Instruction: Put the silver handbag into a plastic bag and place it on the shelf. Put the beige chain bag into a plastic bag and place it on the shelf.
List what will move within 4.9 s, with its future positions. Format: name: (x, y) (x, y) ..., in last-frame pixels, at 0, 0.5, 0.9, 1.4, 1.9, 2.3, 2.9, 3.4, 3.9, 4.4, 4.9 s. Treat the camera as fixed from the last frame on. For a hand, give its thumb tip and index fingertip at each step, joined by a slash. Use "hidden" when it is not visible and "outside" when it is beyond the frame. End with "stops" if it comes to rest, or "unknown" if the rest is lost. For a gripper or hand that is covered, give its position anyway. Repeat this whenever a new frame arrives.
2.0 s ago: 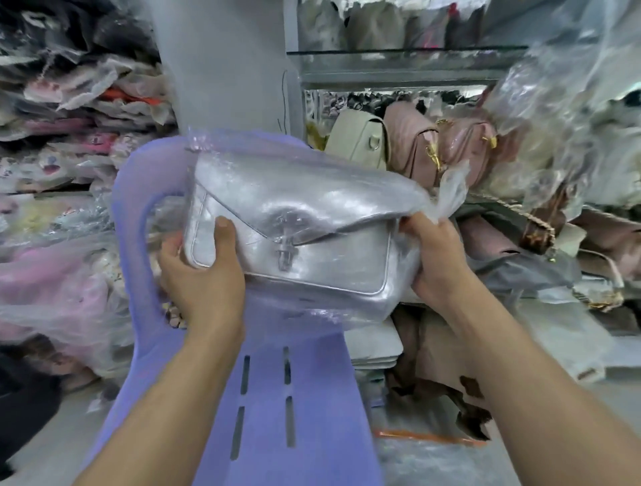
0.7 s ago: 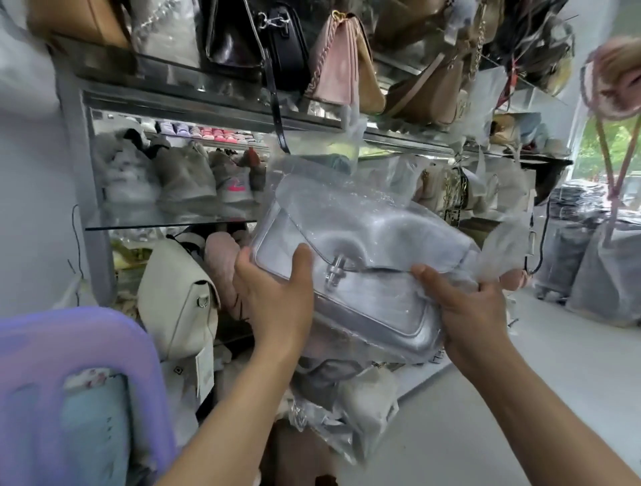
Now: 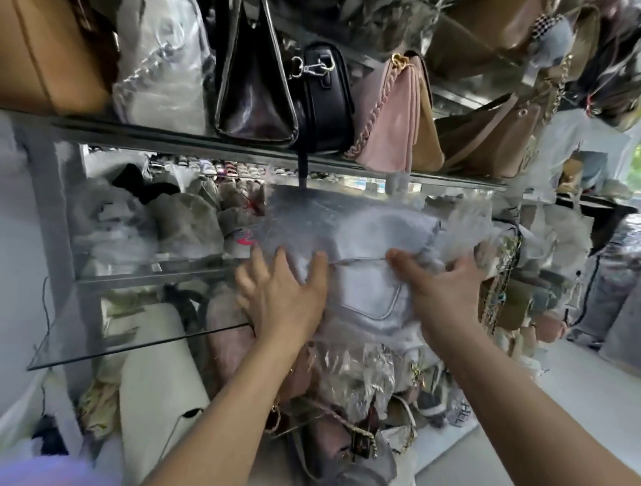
silver handbag in clear plastic wrap: (346, 259) (317, 241) (308, 236) (300, 235) (284, 247) stops
left hand: (314, 252)/(283, 245) (302, 240)/(266, 234) (299, 245)/(249, 240) (320, 284)/(299, 265) outside unknown
right hand: (390, 255)/(421, 251) (319, 246)/(368, 226) (312, 255)/(369, 235) (359, 307)/(397, 272) outside outside unknown

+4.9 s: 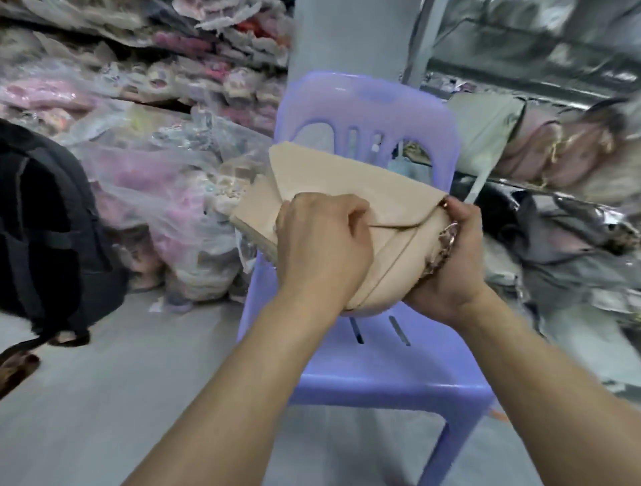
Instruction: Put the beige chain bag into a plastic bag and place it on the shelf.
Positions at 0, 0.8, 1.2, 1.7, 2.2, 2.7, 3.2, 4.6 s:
beige handbag with chain strap: (356, 222) (330, 279) (364, 295) stops
translucent plastic bag with logo: outside outside outside outside outside outside (526, 371) (397, 323)
left hand: (362, 218)/(367, 219) (435, 290)/(441, 287) (539, 300)/(549, 287) (571, 436)/(571, 415) outside/(443, 447) (475, 475)/(472, 452) (573, 351)/(580, 333) (317, 259)/(312, 250)
right hand: (440, 203)/(389, 197) (452, 288)/(440, 292) (486, 305)/(491, 312) (522, 425)/(520, 416) outside outside/(518, 466) (606, 365)/(604, 354) (392, 268)/(397, 250)

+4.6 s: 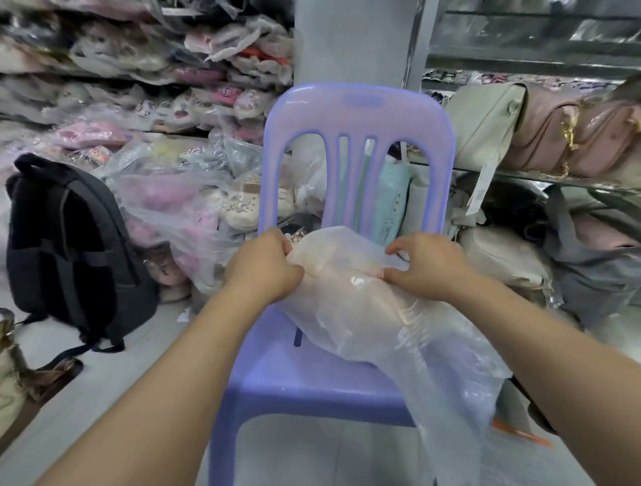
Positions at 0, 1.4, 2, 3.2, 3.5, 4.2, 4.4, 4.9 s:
beige handbag with chain strap: (346, 301) (346, 301) (346, 301) (346, 301) (357, 301) (352, 268) (348, 259) (335, 253)
translucent plastic bag with logo: (401, 331) (290, 197) (321, 188) (265, 166) (258, 171) (236, 161) (242, 133) (261, 116)
left hand: (295, 267)/(289, 259) (314, 216)/(318, 203) (272, 216)/(288, 195) (286, 259)/(273, 264) (250, 282)/(239, 262) (267, 210)/(255, 221) (240, 169)/(243, 183) (249, 142)/(256, 153)
right hand: (379, 273)/(386, 255) (332, 202)/(324, 207) (385, 159)/(378, 173) (354, 237)/(347, 241) (355, 247)/(372, 266) (356, 218)/(380, 226) (369, 212)/(394, 220) (403, 162)/(396, 217)

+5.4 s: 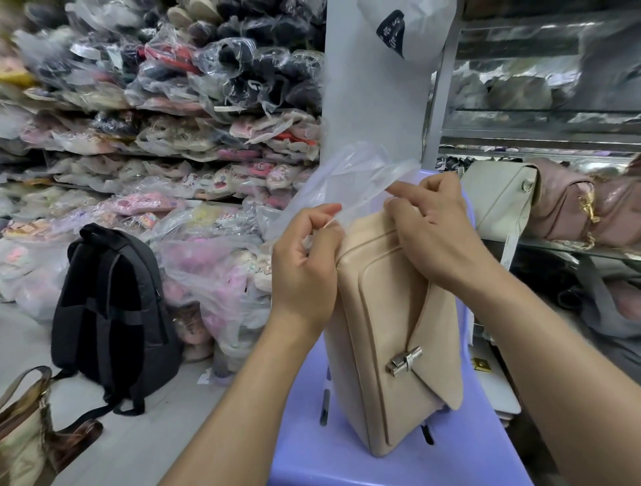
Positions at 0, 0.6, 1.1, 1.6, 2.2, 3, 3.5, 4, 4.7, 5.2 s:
beige handbag with chain strap: (396, 331) (405, 322) (393, 327) (391, 326) (397, 328) (397, 336) (413, 322) (385, 318) (385, 315) (379, 312)
translucent plastic bag with logo: (346, 185) (392, 167) (362, 190) (364, 195) (375, 191) (362, 215) (400, 199) (368, 199) (363, 208) (339, 217)
left hand: (334, 229)/(341, 240) (343, 216)/(357, 189) (307, 249)/(314, 214) (301, 259)/(312, 241) (326, 257)/(323, 252) (358, 250)/(342, 271) (362, 242)/(366, 225) (309, 270)/(319, 286) (386, 285)/(315, 240) (369, 314)/(330, 300)
right hand: (392, 197)/(373, 180) (442, 183)/(431, 183) (459, 219)/(422, 234) (445, 227)/(434, 245) (452, 233)/(447, 231) (435, 255)/(440, 259) (467, 241)/(467, 252) (421, 254)/(413, 254) (438, 261)/(433, 236) (419, 258)/(417, 250)

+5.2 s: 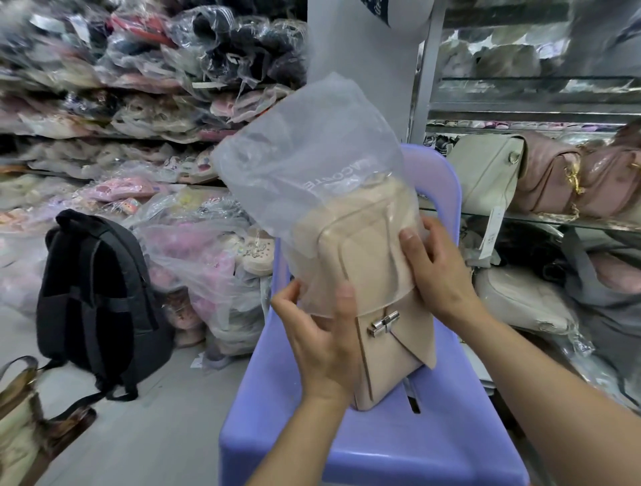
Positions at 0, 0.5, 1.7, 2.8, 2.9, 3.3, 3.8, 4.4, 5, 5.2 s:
beige handbag with chain strap: (363, 286) (364, 290) (367, 289) (358, 286) (357, 287) (368, 291) (360, 260) (344, 270) (333, 271) (337, 274)
translucent plastic bag with logo: (320, 190) (329, 193) (331, 227) (343, 271) (341, 269) (343, 250) (340, 300) (341, 314) (333, 309) (337, 315)
left hand: (352, 287)/(313, 276) (373, 304)/(306, 253) (380, 299)/(306, 266) (377, 302)/(295, 276) (373, 292)/(292, 275) (294, 245)/(279, 269) (286, 227)/(303, 248) (295, 233)/(279, 221) (323, 262)/(320, 265) (329, 266)/(321, 263)
right hand: (403, 231)/(403, 224) (426, 216)/(412, 217) (417, 222)/(417, 211) (409, 273)/(398, 271) (404, 269)/(397, 271) (402, 231)/(412, 252) (410, 242)/(395, 234) (406, 239)/(401, 227) (358, 271)/(363, 230) (358, 224)/(380, 195)

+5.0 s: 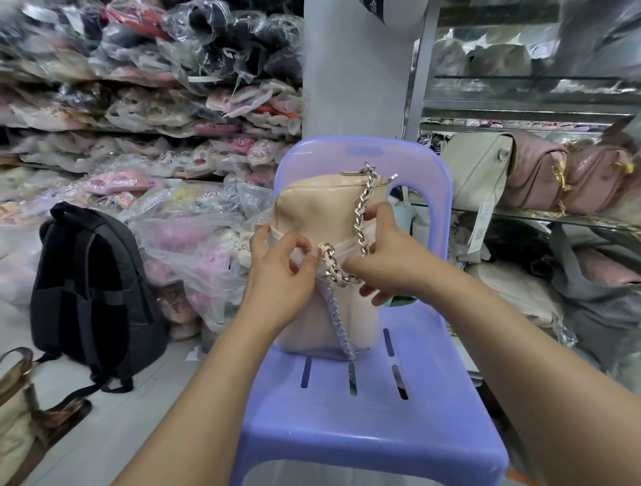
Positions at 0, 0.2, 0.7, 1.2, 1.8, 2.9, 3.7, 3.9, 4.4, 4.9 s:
beige handbag with chain strap: (325, 263) (329, 265) (331, 269) (332, 274) (331, 272) (341, 272) (372, 280) (355, 255) (358, 270) (344, 278)
translucent plastic bag with logo: (325, 299) (329, 305) (330, 293) (330, 284) (329, 277) (342, 257) (349, 244) (337, 222) (339, 238) (324, 250)
left hand: (316, 254)/(313, 257) (322, 258)/(314, 255) (325, 227)/(317, 226) (340, 196)/(314, 202) (289, 168)/(278, 161) (274, 144)/(287, 178) (441, 116)/(422, 115) (469, 164)/(484, 149) (436, 140)/(433, 143) (414, 134)/(391, 134)
right hand: (349, 262)/(355, 223) (350, 217)/(371, 189) (325, 219)/(352, 186) (373, 204)/(373, 210) (395, 217)/(391, 201) (433, 163)/(447, 153) (439, 150)/(455, 153) (442, 174)/(465, 164) (433, 159)/(429, 157) (413, 151)/(403, 152)

